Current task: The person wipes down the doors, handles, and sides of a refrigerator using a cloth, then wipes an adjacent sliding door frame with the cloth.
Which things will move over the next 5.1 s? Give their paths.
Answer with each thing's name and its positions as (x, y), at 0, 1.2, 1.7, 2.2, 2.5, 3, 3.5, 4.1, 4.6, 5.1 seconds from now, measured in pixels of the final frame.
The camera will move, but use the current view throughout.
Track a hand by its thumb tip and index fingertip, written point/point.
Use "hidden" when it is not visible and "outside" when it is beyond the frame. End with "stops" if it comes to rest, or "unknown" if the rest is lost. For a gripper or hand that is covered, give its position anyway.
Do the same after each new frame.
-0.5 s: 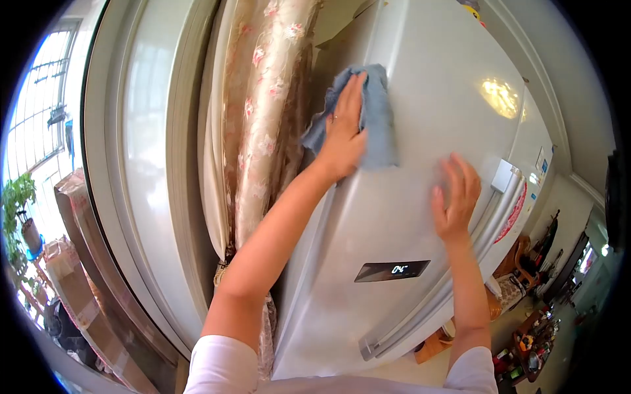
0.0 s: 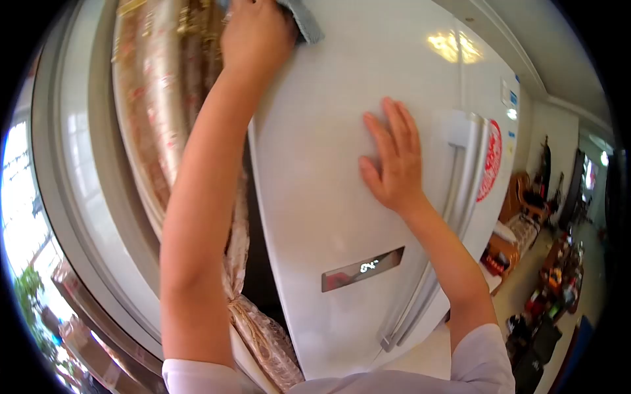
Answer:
blue-gray cleaning cloth: (291, 16) (362, 142) (289, 331) (289, 324) (299, 364) (297, 347) (260, 369) (170, 312) (93, 194) (88, 169)
left hand: (285, 6)/outside (384, 153)/(395, 111) (290, 312)/(275, 302) (302, 323)/(289, 312) (299, 358)/(295, 352) (305, 345)/(287, 335) (257, 373)/(257, 359) (198, 385)/(187, 375) (132, 372)/(128, 365) (101, 333)/(97, 326)
right hand: (365, 157)/(368, 116) (414, 208)/(407, 206) (268, 185)/(258, 179) (243, 183)/(233, 170) (236, 180)/(232, 173) (236, 183)/(234, 176) (262, 372)/(251, 356) (173, 315)/(163, 296) (80, 201)/(70, 186) (78, 177)/(70, 150)

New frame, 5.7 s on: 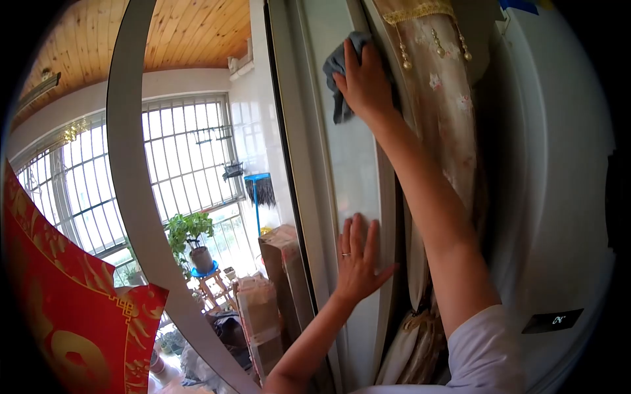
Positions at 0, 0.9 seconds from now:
blue-gray cleaning cloth: (351, 73) (341, 34)
right hand: (335, 74)/(347, 42) (326, 30)/(332, 6)

